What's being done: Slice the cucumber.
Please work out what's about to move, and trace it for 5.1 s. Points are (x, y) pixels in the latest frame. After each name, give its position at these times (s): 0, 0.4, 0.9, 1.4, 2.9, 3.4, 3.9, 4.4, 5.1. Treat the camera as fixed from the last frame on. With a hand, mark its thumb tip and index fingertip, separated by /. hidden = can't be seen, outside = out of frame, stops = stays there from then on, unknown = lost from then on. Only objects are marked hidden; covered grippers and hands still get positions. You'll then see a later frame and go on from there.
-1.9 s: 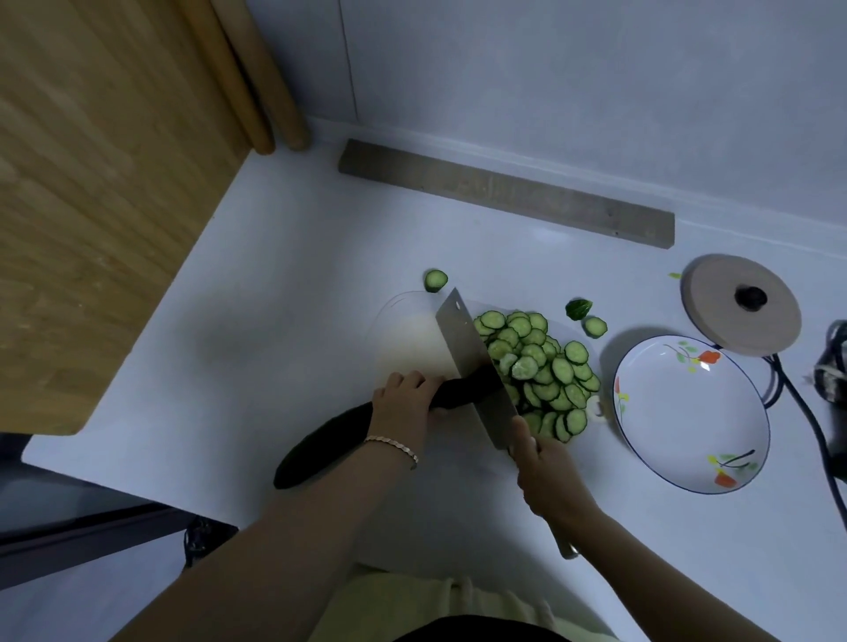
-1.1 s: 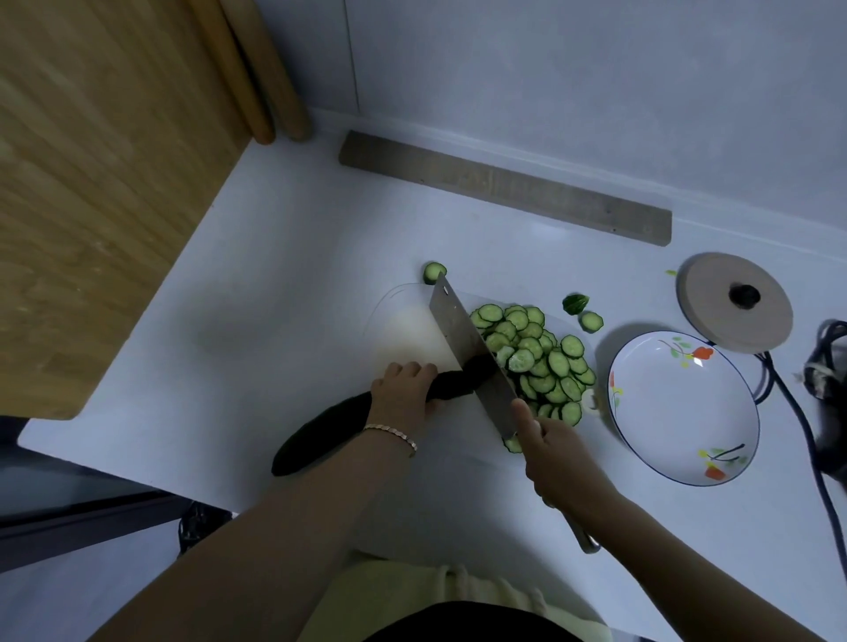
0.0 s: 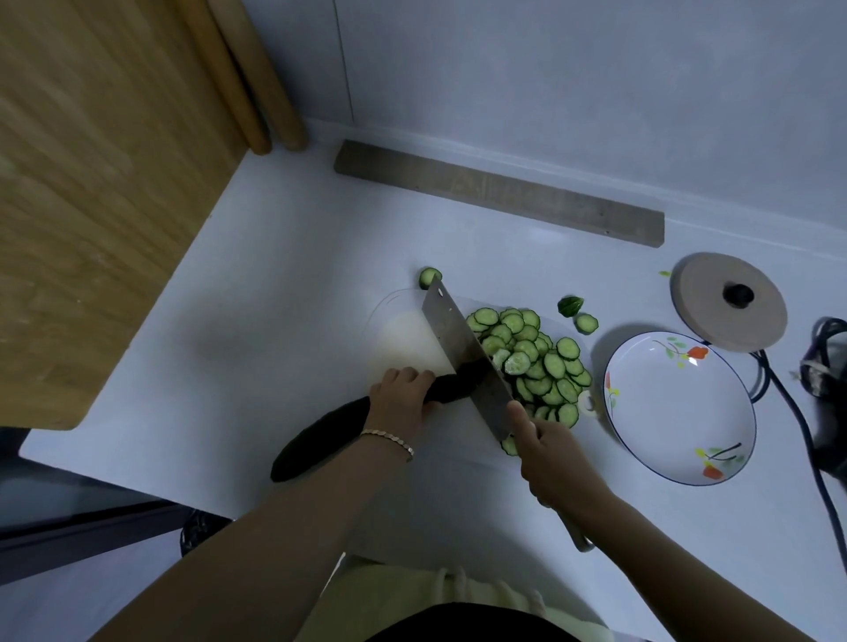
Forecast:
steel cleaver: (471, 365) (466, 375) (486, 357) (481, 374) (483, 372) (476, 365) (475, 360) (467, 369) (548, 395)
long dark green cucumber: (360, 414) (359, 415) (366, 410) (365, 412) (365, 414) (361, 412) (364, 412) (363, 411) (431, 399)
left hand: (438, 393)/(431, 373) (440, 390)/(433, 370) (444, 405)/(434, 387) (440, 434)/(436, 412) (436, 395)/(437, 374) (437, 394)/(434, 374) (436, 390)/(433, 371) (441, 390)/(438, 365) (524, 379)/(535, 339)
right hand: (504, 402)/(531, 448) (497, 411)/(510, 465) (522, 397)/(535, 442) (511, 411)/(532, 463) (515, 412)/(544, 465) (507, 401)/(522, 450) (509, 396)/(540, 443) (488, 405)/(517, 459) (555, 404)/(595, 429)

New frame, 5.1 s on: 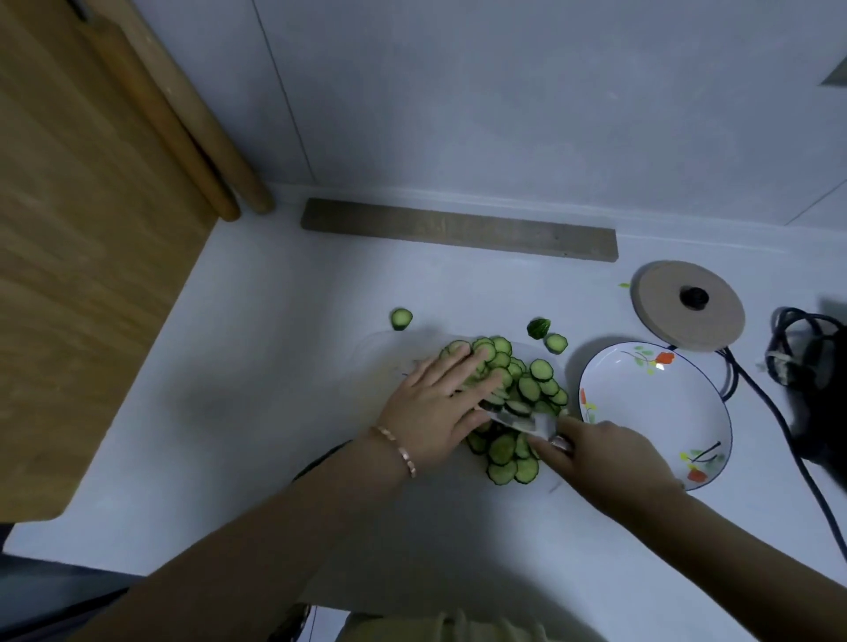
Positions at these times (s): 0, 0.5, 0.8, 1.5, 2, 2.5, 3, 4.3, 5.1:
steel cleaver: (519, 421) (534, 407) (520, 423) (530, 427) (513, 382) (456, 411) (461, 390) (455, 386) (447, 399)
long dark green cucumber: (324, 458) (324, 458) (324, 458) (384, 440) (424, 428) (344, 459) (337, 452) stops
left hand: (492, 408)/(501, 368) (509, 403)/(518, 357) (505, 378)/(521, 348) (516, 367)/(531, 335) (417, 422)/(414, 388) (379, 499)/(392, 447) (395, 436)/(403, 421) (417, 431)/(413, 425) (416, 431)/(410, 426)
right hand: (526, 429)/(567, 449) (537, 442)/(583, 421) (549, 439)/(595, 445) (573, 446)/(619, 453) (558, 414)/(584, 462) (494, 428)/(517, 476) (495, 423)/(520, 468) (488, 420)/(508, 471) (483, 430)/(514, 473)

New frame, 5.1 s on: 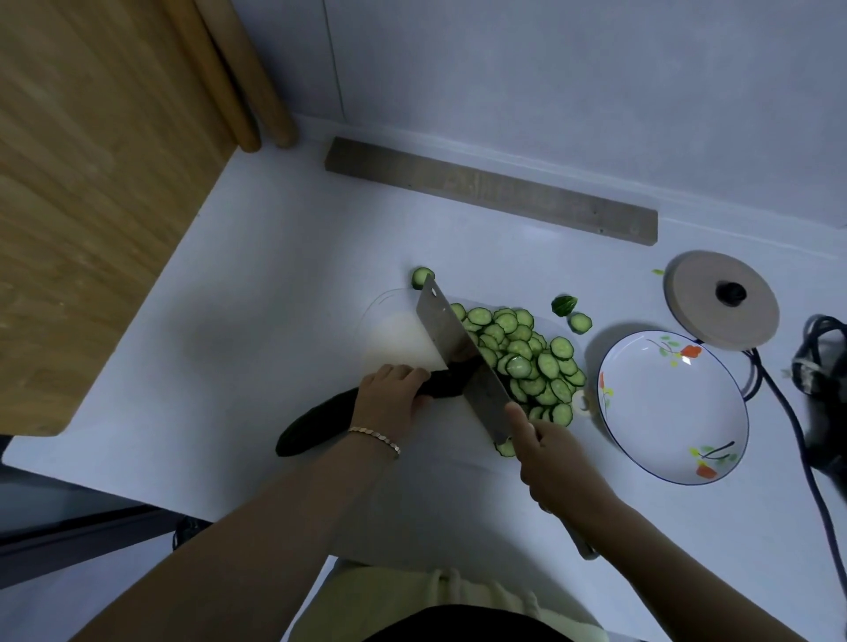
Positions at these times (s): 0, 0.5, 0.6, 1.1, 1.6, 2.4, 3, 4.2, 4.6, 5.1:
steel cleaver: (468, 365) (461, 378) (459, 375) (465, 362) (452, 373) (476, 365) (480, 363) (477, 363) (466, 373) (475, 361)
left hand: (428, 395)/(422, 389) (429, 397)/(422, 392) (428, 400)/(421, 390) (410, 415)/(420, 390) (408, 422)/(420, 390) (430, 421)/(433, 405) (425, 397)/(426, 380) (428, 387)/(431, 369) stops
right hand: (503, 402)/(529, 448) (494, 410)/(517, 467) (489, 413)/(500, 465) (501, 399)/(526, 445) (482, 410)/(499, 465) (509, 404)/(534, 451) (512, 400)/(522, 444) (513, 401)/(538, 448) (499, 407)/(520, 457) (502, 398)/(514, 448)

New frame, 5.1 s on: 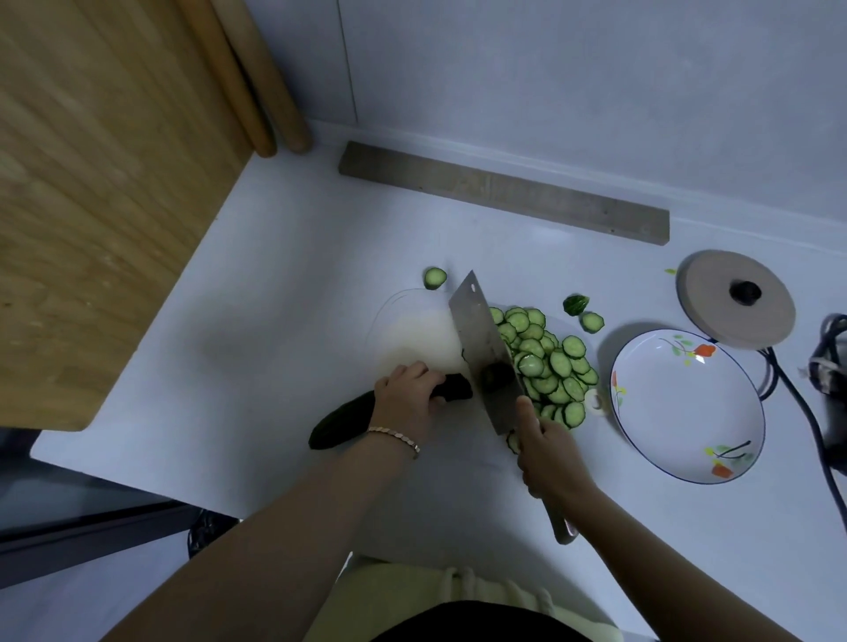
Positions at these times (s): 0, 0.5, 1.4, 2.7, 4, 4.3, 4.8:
steel cleaver: (488, 359) (486, 353) (575, 401) (525, 369) (480, 365) (474, 366) (464, 372)
long dark green cucumber: (371, 406) (372, 407) hidden (430, 393) (367, 414) stops
left hand: (441, 387)/(442, 368) (441, 393)/(440, 384) (565, 419)/(570, 352) (428, 398)/(427, 361) (429, 397)/(425, 385) stops
right hand: (516, 396)/(528, 445) (522, 397)/(554, 441) (570, 438)/(600, 427) (568, 401)/(577, 454) (519, 394)/(546, 444) (513, 395)/(544, 446) (498, 405)/(525, 454)

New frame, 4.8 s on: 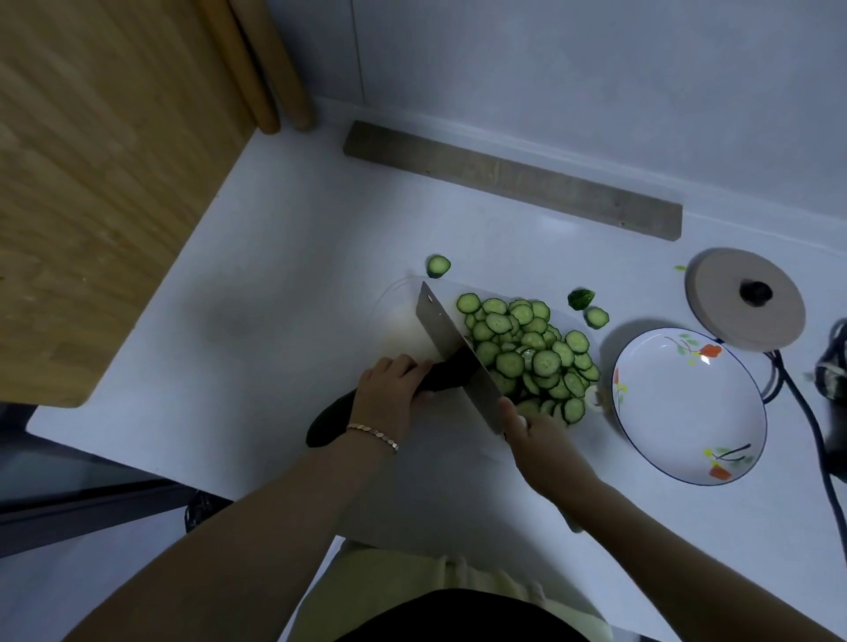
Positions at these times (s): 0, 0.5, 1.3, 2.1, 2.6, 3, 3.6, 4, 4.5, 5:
left hand: (430, 388)/(424, 372) (427, 390)/(424, 373) (431, 386)/(426, 374) (425, 396)/(420, 380) (426, 392)/(422, 385) (417, 398)/(419, 381) stops
right hand: (497, 398)/(522, 448) (517, 397)/(543, 443) (511, 398)/(543, 443) (509, 393)/(532, 441) (503, 394)/(534, 449) (485, 395)/(504, 451) (516, 394)/(542, 444) (496, 402)/(527, 456) (510, 399)/(533, 451) (494, 396)/(521, 445)

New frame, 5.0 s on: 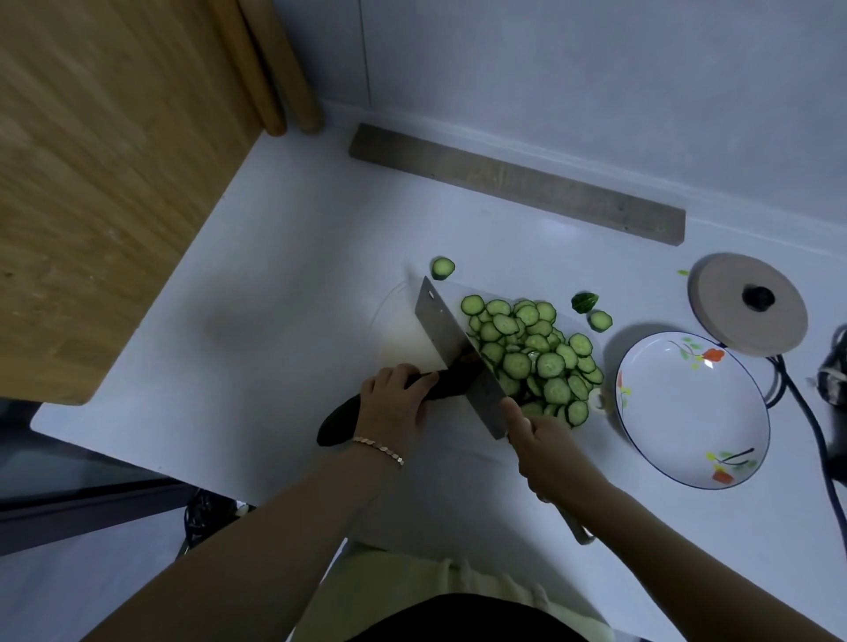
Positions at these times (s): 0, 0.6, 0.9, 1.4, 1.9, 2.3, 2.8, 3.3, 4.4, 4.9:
steel cleaver: (464, 363) (477, 358) (464, 363) (468, 362) (461, 367) (459, 370) (456, 368) (485, 358) (463, 365) (480, 353)
right hand: (499, 398)/(525, 448) (518, 395)/(541, 447) (501, 402)/(532, 453) (500, 395)/(508, 446) (500, 400)/(532, 453) (500, 409)/(532, 461) (491, 402)/(519, 456) (517, 397)/(529, 447) (491, 400)/(514, 452) (512, 395)/(523, 440)

